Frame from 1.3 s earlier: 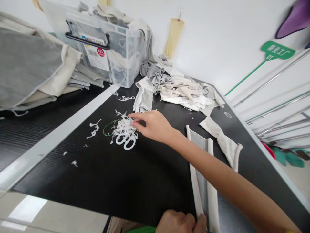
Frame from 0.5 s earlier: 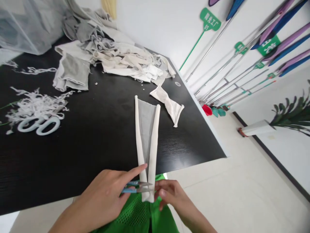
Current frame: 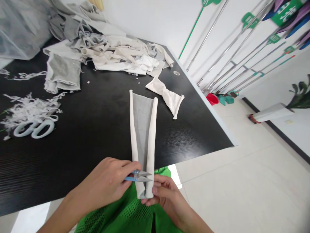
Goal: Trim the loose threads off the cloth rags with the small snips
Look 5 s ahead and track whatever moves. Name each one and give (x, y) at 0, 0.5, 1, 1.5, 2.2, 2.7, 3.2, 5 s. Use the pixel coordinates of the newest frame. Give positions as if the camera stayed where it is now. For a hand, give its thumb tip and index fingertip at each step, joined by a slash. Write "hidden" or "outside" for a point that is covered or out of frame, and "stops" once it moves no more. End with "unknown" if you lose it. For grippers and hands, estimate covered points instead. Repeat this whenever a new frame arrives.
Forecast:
small blue thread snips: (138, 177) (136, 175) (128, 188) (127, 190) (116, 188) (118, 197) (121, 196) hidden
grey rag with curled white edges: (143, 142) (142, 142) (143, 148) (145, 148) (143, 149) (145, 147) (144, 145) hidden
left hand: (127, 174)/(139, 173) (126, 175)/(135, 176) (124, 184)/(130, 189) (125, 185)/(145, 183) (120, 185)/(120, 193) (117, 175)/(121, 182) (116, 174)/(119, 180) unknown
right hand: (150, 189)/(143, 182) (139, 190)/(138, 181) (145, 192)/(141, 182) (149, 185)/(149, 182) (148, 177)/(147, 180) (160, 186)/(156, 183) (155, 175)/(153, 177) (150, 171)/(144, 165)

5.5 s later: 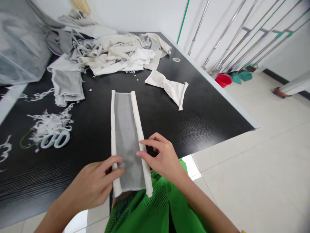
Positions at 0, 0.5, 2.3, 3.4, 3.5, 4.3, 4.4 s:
small blue thread snips: hidden (118, 207) hidden (109, 110) stops
left hand: (108, 175)/(121, 174) (114, 228)/(121, 224) unknown
right hand: (137, 154)/(138, 144) (141, 149)/(138, 153) (155, 140)/(153, 144) (146, 138)/(141, 135) (147, 139)/(142, 137) (158, 121)/(159, 125) (159, 117)/(159, 121)

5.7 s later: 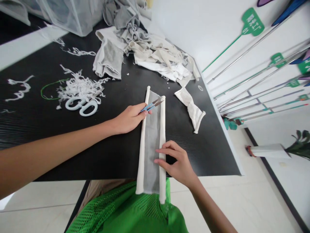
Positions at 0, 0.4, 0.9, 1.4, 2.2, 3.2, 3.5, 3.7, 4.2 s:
small blue thread snips: (151, 106) (151, 106) (149, 108) (150, 107) (153, 107) (148, 109) (147, 110) (153, 107) (151, 107)
right hand: (156, 160)/(156, 152) (158, 154)/(154, 156) (135, 73)/(132, 82) (126, 104)/(108, 94) (148, 142)/(145, 145) (57, 32)/(58, 39) (155, 112)/(143, 98) (189, 144)/(184, 132) (179, 168)/(179, 173)

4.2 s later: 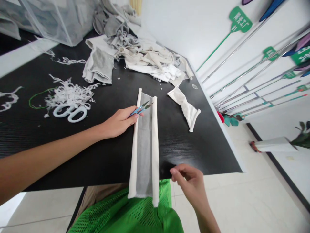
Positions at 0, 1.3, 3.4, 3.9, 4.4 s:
wide cream rag: hidden hidden (151, 52) (155, 41) outside
right hand: (172, 168)/(172, 174) (145, 149)/(153, 141) (168, 62)/(170, 59) (173, 34)/(170, 41) outside

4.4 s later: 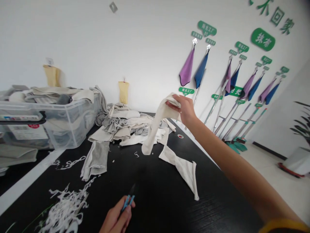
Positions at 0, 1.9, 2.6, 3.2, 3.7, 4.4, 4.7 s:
small blue thread snips: (129, 199) outside outside outside outside stops
wide cream rag: (159, 120) outside outside outside outside outside outside
small curly white thread: (137, 155) (137, 155) (137, 155) (137, 155) (137, 155) (135, 154) (130, 155)
left hand: (131, 203)/(133, 209) outside outside outside outside unknown
right hand: (173, 97)/(171, 99) outside/(206, 229) (132, 206)/(130, 209) (118, 171)/(118, 173) (81, 186)/(67, 193) (136, 155)/(137, 155) (131, 156)/(130, 158)

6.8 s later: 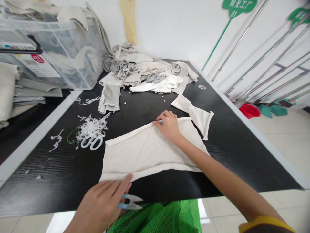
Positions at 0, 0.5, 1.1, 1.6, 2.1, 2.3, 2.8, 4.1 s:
small blue thread snips: (129, 202) (122, 186) (113, 196) (114, 188) (115, 181) (114, 181) (113, 182) (116, 181)
wide cream rag: (153, 150) (154, 152) (149, 151) (150, 146) (151, 143) (149, 142) (153, 144) (155, 144)
left hand: (117, 192)/(132, 177) (112, 185)/(123, 164) (100, 191)/(121, 175) (101, 183)/(123, 166) (103, 177)/(122, 165) (105, 176)/(122, 164) (101, 179)/(121, 164) (106, 176)/(123, 164)
right hand: (155, 121)/(157, 122) (131, 136)/(133, 130) (130, 125)/(132, 126) (127, 121)/(132, 121) (132, 118)/(130, 119) (120, 120)/(127, 117) (125, 112)/(130, 112) (127, 110)/(128, 110)

